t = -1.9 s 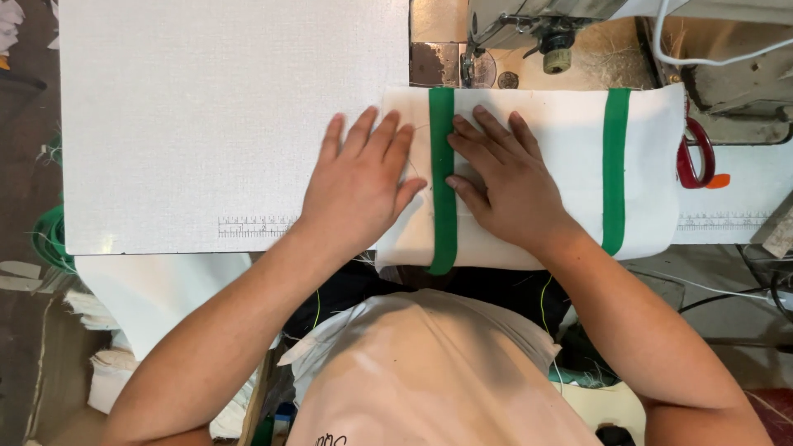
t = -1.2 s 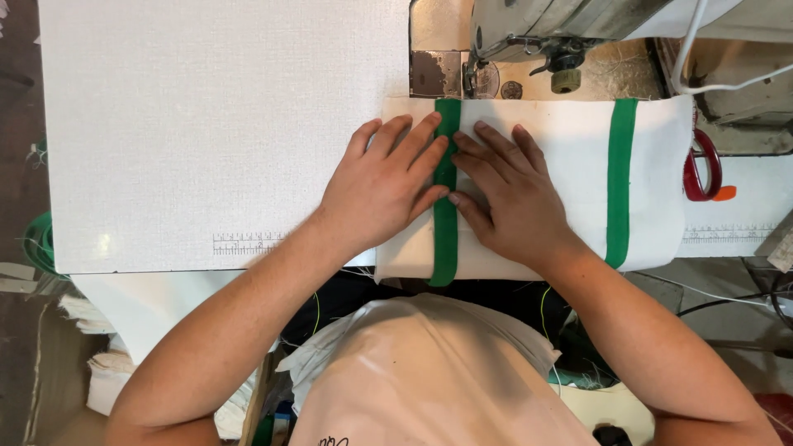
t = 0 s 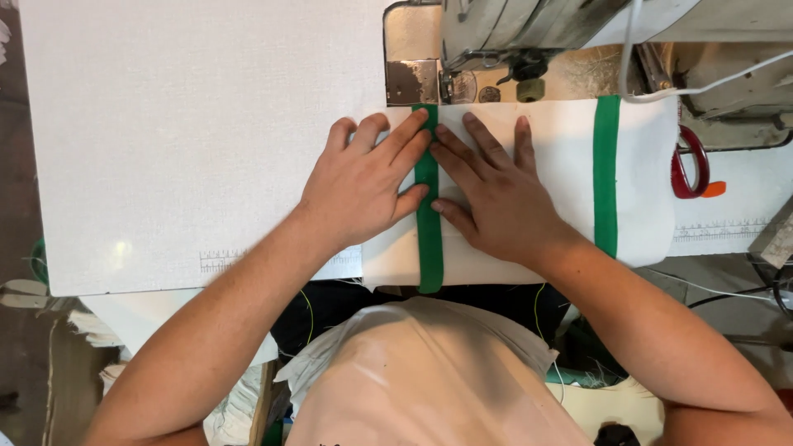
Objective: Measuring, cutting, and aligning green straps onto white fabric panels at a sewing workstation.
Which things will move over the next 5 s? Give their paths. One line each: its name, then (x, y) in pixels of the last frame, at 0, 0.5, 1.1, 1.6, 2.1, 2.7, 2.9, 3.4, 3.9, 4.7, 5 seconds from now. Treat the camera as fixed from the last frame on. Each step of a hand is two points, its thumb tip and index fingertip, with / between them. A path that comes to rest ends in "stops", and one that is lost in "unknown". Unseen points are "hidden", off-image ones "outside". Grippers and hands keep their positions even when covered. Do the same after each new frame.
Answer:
white fabric panel: (520, 193) (531, 183) (534, 181) (532, 183) (533, 183) (530, 185) (527, 185) (524, 197) stops
green strap: (428, 201) (437, 197) (440, 199) (441, 196) (443, 197) (439, 198) (438, 197) (441, 194) (489, 220) (440, 205) (440, 205)
left hand: (427, 185)/(426, 132) (439, 170)/(435, 114) (447, 170)/(437, 113) (448, 168)/(431, 101) (452, 169)/(430, 106) (450, 168)/(429, 103) (450, 168)/(429, 102) (445, 315)/(412, 297) (437, 299)/(429, 278) (400, 166)/(408, 168) (384, 177)/(403, 179)
right hand: (434, 201)/(432, 145) (446, 188)/(442, 128) (449, 184)/(446, 125) unknown

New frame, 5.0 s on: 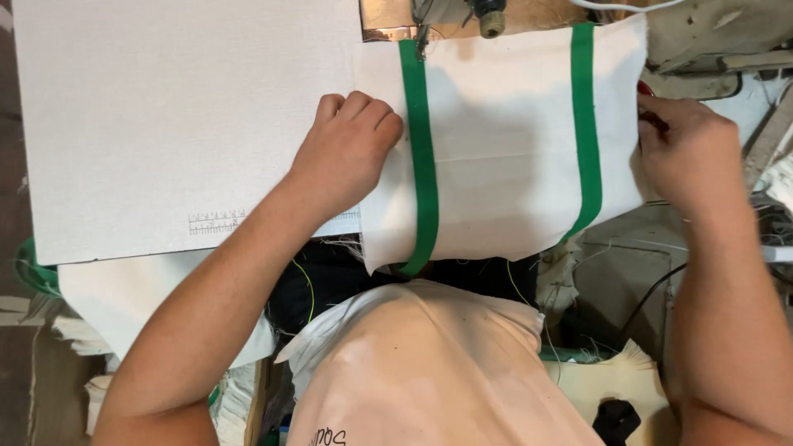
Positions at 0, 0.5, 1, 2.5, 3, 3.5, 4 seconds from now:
red-handled scissors: (648, 104) (654, 104) (706, 181) (450, 253) (691, 175) (662, 127) (667, 130)
left hand: (367, 134)/(385, 136) (391, 145)/(393, 153) (374, 151)/(383, 158) (333, 166)/(328, 163) (440, 214)/(413, 202) (408, 196)/(398, 203) (386, 174)/(382, 166)
right hand: (653, 128)/(642, 98) (646, 143)/(663, 121) (680, 211)/(692, 228) (465, 294)/(475, 304) (663, 210)/(713, 231) (665, 170)/(684, 138) (452, 175)/(426, 168)

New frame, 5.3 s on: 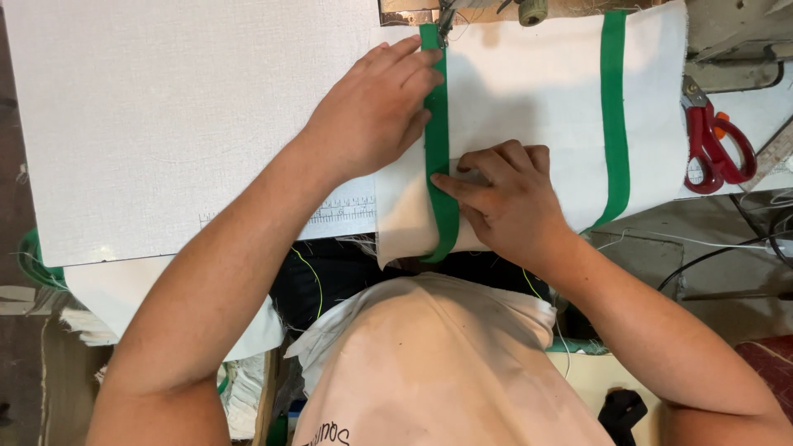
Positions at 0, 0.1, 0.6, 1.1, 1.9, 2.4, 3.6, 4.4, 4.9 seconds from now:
white fabric panel: (530, 134) (530, 133) (532, 137) (532, 134) (531, 105) (537, 117) (533, 118) (540, 110) (537, 91)
green strap: (437, 146) (437, 146) (442, 153) (441, 150) (443, 107) (452, 124) (439, 120) (440, 116) (435, 86)
left hand: (420, 120)/(431, 88) (429, 135)/(423, 97) (430, 150)/(427, 99) (435, 156)/(427, 101) (459, 212)/(433, 208) (483, 303)/(472, 328) (403, 93)/(433, 70) (442, 146)/(425, 100) (445, 112)/(428, 56)
right hand: (465, 188)/(437, 183) (464, 191)/(437, 183) (452, 190)/(447, 135) (451, 193)/(445, 134) (480, 152)/(478, 88) (479, 171)/(466, 140) (475, 184)/(442, 172) (451, 194)/(449, 134) (452, 158)/(444, 92)

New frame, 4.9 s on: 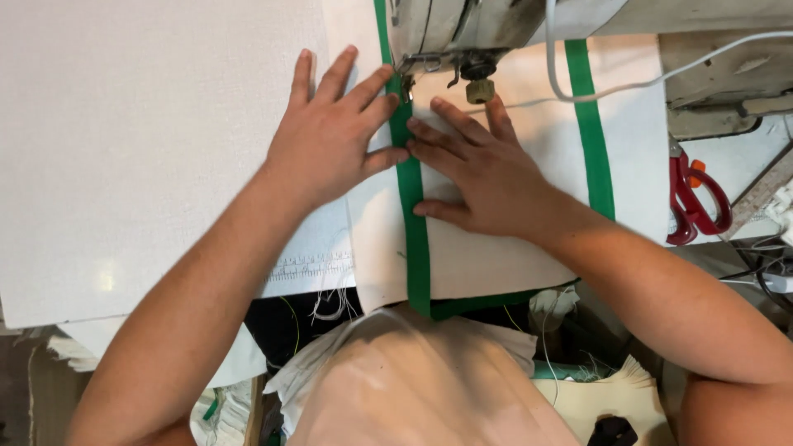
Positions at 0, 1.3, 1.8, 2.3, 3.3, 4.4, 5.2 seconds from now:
white fabric panel: (502, 149) (508, 174) (506, 179) (506, 165) (497, 117) (495, 112) (490, 106)
green strap: (403, 136) (412, 163) (408, 164) (409, 147) (402, 109) stops
left hand: (411, 164)/(396, 105) (419, 257)/(408, 229) (379, 215)/(374, 185) (408, 185)/(394, 139) (419, 270)/(407, 177) (412, 197)/(400, 137) (410, 189)/(402, 140)
right hand: (419, 211)/(411, 143) (479, 248)/(459, 242) (448, 266)/(421, 265) (451, 274)/(427, 267) (453, 212)/(443, 166) (430, 250)/(418, 200) (446, 245)/(423, 200)

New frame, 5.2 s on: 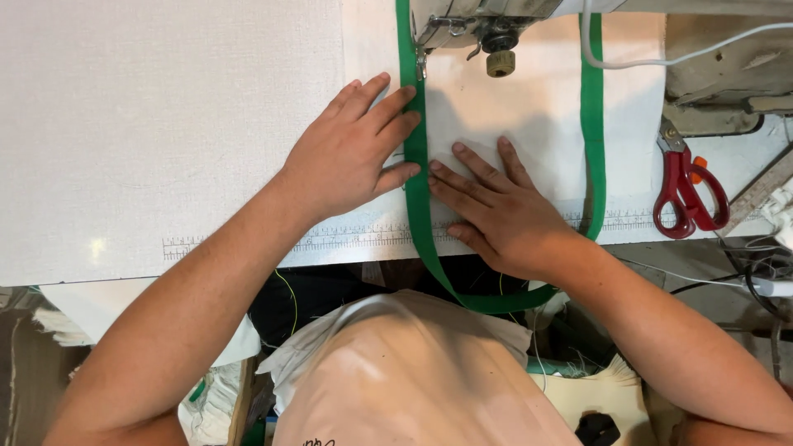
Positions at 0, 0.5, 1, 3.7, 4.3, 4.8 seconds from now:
white fabric panel: (503, 89) (504, 89) (499, 54) (497, 58) (305, 13) (289, 10)
green strap: (410, 87) (410, 85) (410, 62) (409, 53) (324, 69) (288, 97)
left hand: (417, 170)/(412, 120) (419, 172)/(413, 122) (419, 130)/(412, 71) (419, 92)/(414, 30) (321, 89)/(294, 33) (403, 123)/(406, 95)
right hand: (451, 228)/(431, 181) (445, 242)/(425, 189) (440, 207)/(425, 144) (634, 347)/(597, 203) (580, 163)/(561, 132) (446, 128)/(430, 83)

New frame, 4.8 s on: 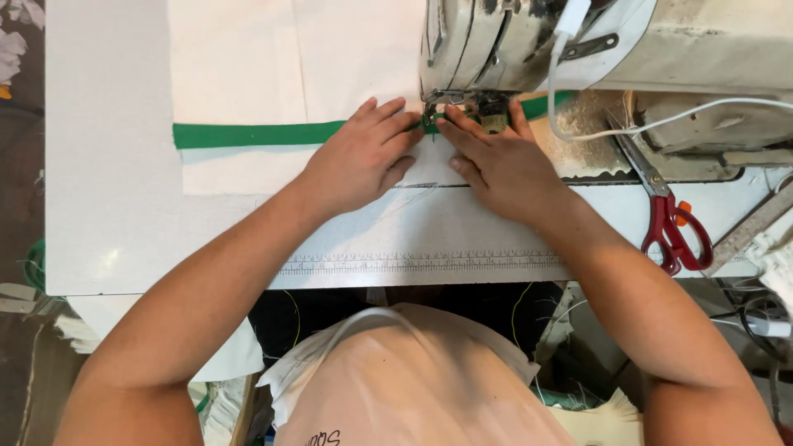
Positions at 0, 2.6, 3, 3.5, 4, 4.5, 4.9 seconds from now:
white fabric panel: (322, 62) (321, 67) (310, 190) (337, 227) stops
green strap: (316, 133) (324, 115) (396, 219) (426, 234) stops
red-handled scissors: (662, 202) (662, 202) (662, 202) (658, 200) (645, 211) (501, 232) (539, 183)
left hand: (415, 157)/(419, 133) (321, 89)/(304, 77) (367, 250)/(328, 223) (431, 197)/(423, 140) (430, 202)/(421, 139) (429, 191)/(419, 145) (428, 197)/(419, 147)

